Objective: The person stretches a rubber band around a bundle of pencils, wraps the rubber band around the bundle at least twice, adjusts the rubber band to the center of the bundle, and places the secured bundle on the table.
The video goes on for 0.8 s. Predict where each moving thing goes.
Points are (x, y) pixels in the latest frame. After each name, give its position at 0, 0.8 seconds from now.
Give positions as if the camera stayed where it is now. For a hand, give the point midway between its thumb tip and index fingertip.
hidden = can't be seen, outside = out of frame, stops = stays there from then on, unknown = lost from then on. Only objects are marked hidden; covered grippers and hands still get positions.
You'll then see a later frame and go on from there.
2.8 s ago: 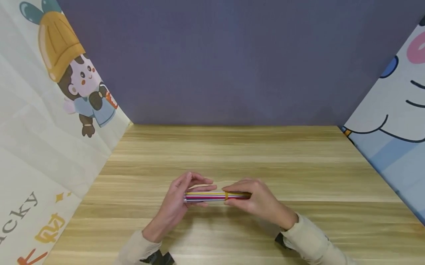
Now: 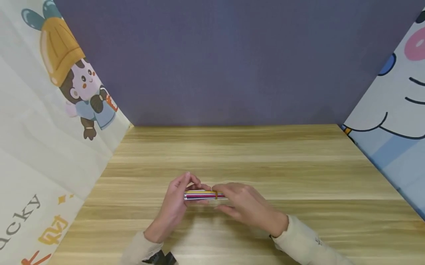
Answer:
bundle of colored pencils: (212, 195) (226, 198)
yellow rubber band: (216, 194) (226, 198)
left hand: (194, 181) (207, 202)
right hand: (216, 199) (247, 204)

